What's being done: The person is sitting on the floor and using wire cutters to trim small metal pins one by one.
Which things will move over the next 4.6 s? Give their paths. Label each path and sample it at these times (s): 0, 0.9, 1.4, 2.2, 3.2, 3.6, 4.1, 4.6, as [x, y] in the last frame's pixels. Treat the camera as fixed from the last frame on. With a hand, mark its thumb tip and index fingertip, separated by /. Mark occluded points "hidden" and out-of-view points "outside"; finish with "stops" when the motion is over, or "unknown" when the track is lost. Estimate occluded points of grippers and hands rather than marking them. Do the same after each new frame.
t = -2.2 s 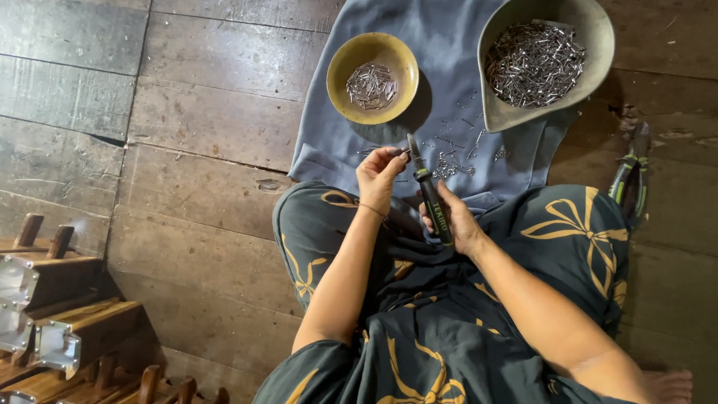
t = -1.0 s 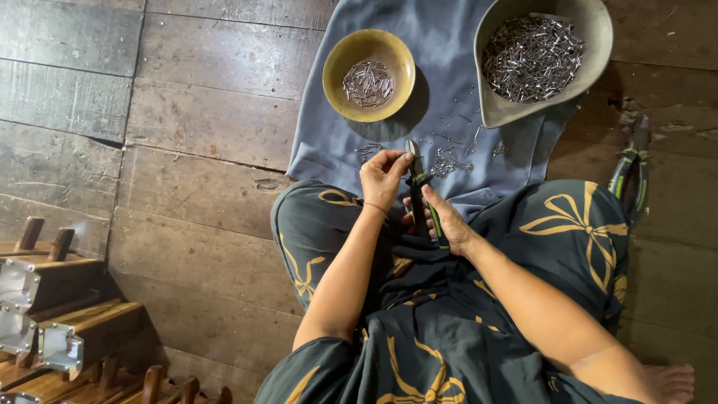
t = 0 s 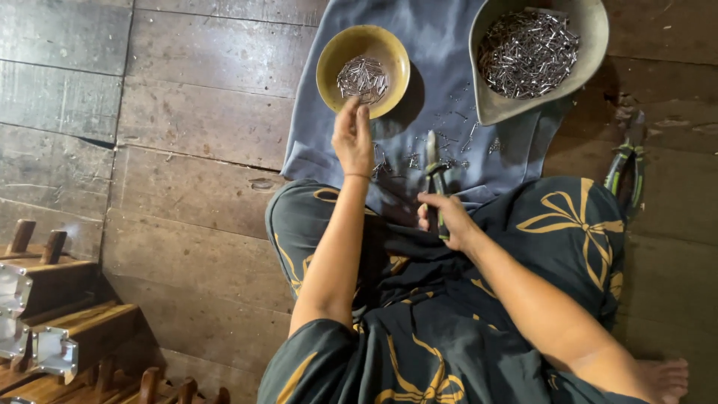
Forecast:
black and green wire cutters: [436, 183] [438, 177] [429, 176] [419, 186] [419, 185] [419, 185] [419, 188] [425, 190]
small bunch of metal pins: hidden hidden [380, 150] [388, 152] [400, 151] [401, 150] [407, 149] [415, 148]
left hand: [364, 109]/[360, 98] [367, 164]/[364, 154] [380, 152]/[375, 138] [392, 157]/[386, 137] [400, 151]/[399, 150] [400, 152]/[401, 149] [409, 151]/[404, 151] [415, 149]/[413, 151]
right hand: [418, 193]/[420, 202] [420, 190]/[427, 194] [439, 186]/[427, 179] [429, 178]/[422, 184] [438, 170]/[405, 193] [432, 178]/[404, 190] [425, 180]/[402, 195] [409, 195]/[404, 205]

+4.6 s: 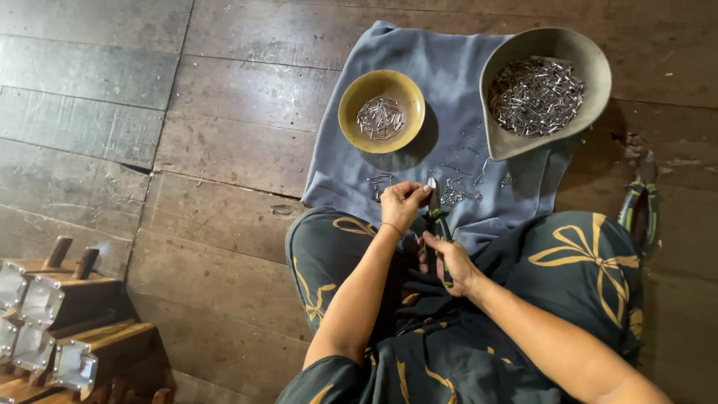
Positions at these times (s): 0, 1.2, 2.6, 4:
black and green wire cutters: [438, 227] [451, 216] [429, 228] [435, 225]
small bunch of metal pins: hidden hidden [402, 185] [422, 191]
left hand: [429, 188]/[427, 190] [380, 197]/[381, 196] [404, 186]/[396, 181] [421, 191]/[421, 190]
right hand: [422, 231]/[417, 241] [434, 225]/[438, 240] [433, 231]/[428, 227] [450, 216]/[418, 232]

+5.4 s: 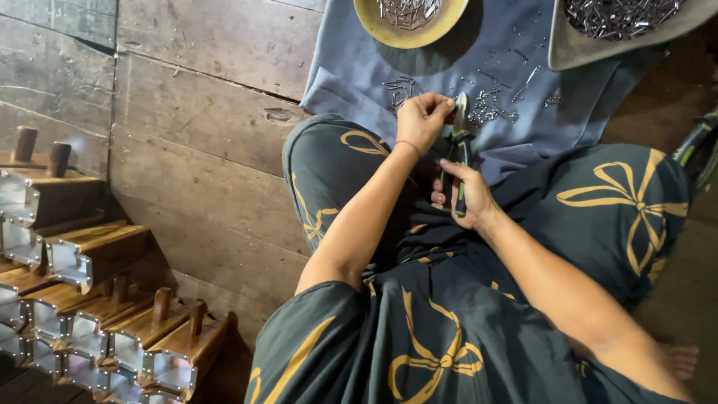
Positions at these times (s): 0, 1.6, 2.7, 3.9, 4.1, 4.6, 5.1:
black and green wire cutters: [460, 150] [478, 130] [481, 115] [448, 136] [448, 132] stops
small bunch of metal pins: hidden hidden hidden [412, 83] [418, 89] [430, 86] [435, 87]
left hand: [451, 104]/[451, 106] [413, 98]/[398, 56] [410, 86]/[413, 78] [418, 92]/[406, 62] [421, 97]/[412, 67] [431, 98]/[427, 76] [430, 91]/[432, 86]
right hand: [445, 159]/[440, 169] [464, 142]/[461, 146] [469, 125]/[463, 134] [456, 142]/[453, 131] [461, 134]/[454, 130] [469, 122]/[439, 137] [482, 118]/[428, 134]

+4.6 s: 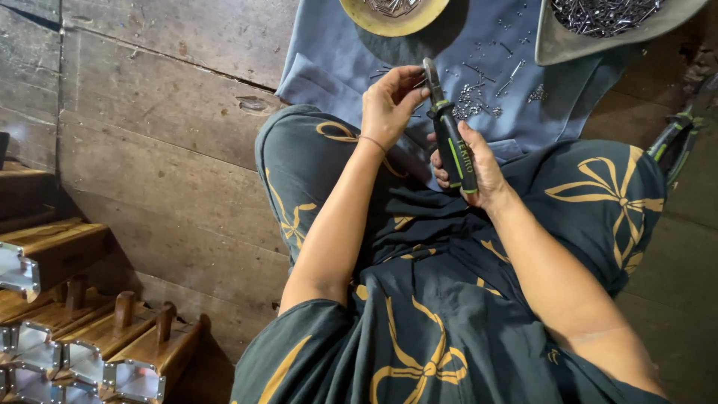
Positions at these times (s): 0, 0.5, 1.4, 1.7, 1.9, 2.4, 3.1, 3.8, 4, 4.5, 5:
black and green wire cutters: [448, 127] [442, 128] [443, 138] [447, 139] [447, 139] [444, 137] [475, 119] [472, 117] [466, 120] [451, 126] [438, 135]
small bunch of metal pins: [423, 83] [429, 85] [437, 91] [443, 91] [443, 90] [439, 86] hidden hidden hidden hidden hidden
small bunch of metal pins: hidden hidden hidden hidden hidden hidden hidden hidden [403, 89] [402, 77] [410, 77]
left hand: [425, 95]/[420, 72] [424, 89]/[426, 83] [433, 92]/[434, 95] [439, 93]/[441, 96] [439, 94]/[439, 96] [432, 82]/[432, 85] [388, 96]/[391, 91] [392, 101]/[398, 94] [400, 93]/[406, 87] [407, 83]/[399, 59] [410, 84]/[402, 63]
right hand: [466, 123]/[432, 138] [481, 119]/[421, 134] [432, 147]/[421, 159] [431, 156]/[427, 161] [432, 157]/[427, 161] [430, 156]/[425, 158] [453, 131]/[454, 144] [450, 133]/[452, 137] [459, 123]/[450, 140] [462, 136]/[450, 130] [449, 143]/[438, 138]

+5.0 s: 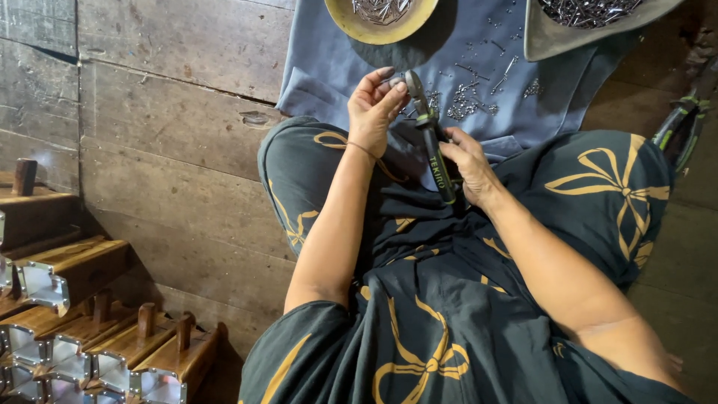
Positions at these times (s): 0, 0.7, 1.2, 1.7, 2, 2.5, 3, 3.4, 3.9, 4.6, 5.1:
black and green wire cutters: [430, 137] [430, 135] [437, 132] [437, 130] [436, 130] [436, 134] [437, 141] [434, 142] [464, 119] [457, 120] [455, 123]
small bunch of metal pins: [398, 82] [399, 82] [413, 84] [416, 83] [417, 86] [423, 91] [426, 96] [419, 90] hidden hidden hidden
left hand: [399, 89]/[390, 70] [400, 89]/[391, 71] [416, 91]/[414, 78] [415, 89]/[416, 83] [417, 90]/[416, 86] [422, 90]/[422, 90] [426, 94]/[426, 95] [415, 85]/[415, 87] [379, 110]/[374, 97] [394, 105]/[397, 88] [386, 101]/[388, 93]
right hand: [440, 143]/[430, 139] [439, 142]/[427, 140] [450, 129]/[426, 140] [445, 138]/[422, 142] [468, 117]/[413, 135] [432, 137]/[416, 152] [420, 152]/[416, 162] [421, 158]/[419, 165] [441, 134]/[445, 140] [437, 138]/[444, 142] [437, 141]/[443, 145]

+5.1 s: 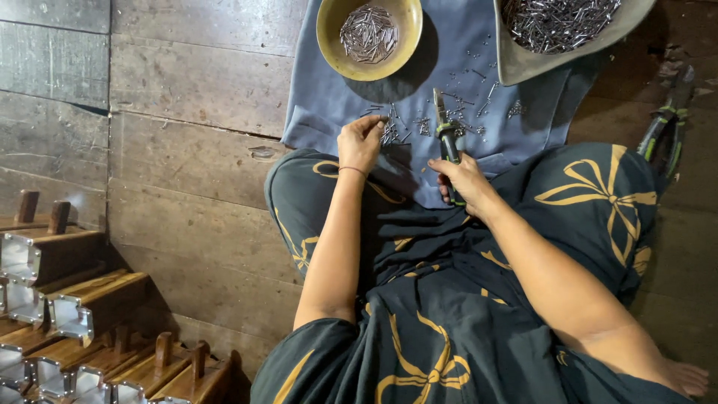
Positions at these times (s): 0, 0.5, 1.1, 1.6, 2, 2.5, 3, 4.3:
black and green wire cutters: [448, 144] [442, 145] [424, 160] [430, 153] [428, 155] [431, 156] [428, 158] [429, 163]
small bunch of metal pins: [383, 121] [389, 113] [392, 113] [402, 116] stops
left hand: [382, 128]/[384, 121] [388, 115]/[388, 109] [391, 116]/[389, 111] [403, 117]/[399, 109] [402, 117]/[401, 111] [407, 119]/[405, 115] [409, 119]/[407, 117] [406, 111]/[404, 117]
right hand: [431, 161]/[438, 164] [450, 149]/[435, 152] [431, 164]/[426, 161] [445, 145]/[423, 163] [434, 155]/[421, 172] [451, 124]/[441, 172] [444, 144]/[419, 166] [416, 173]/[413, 182]

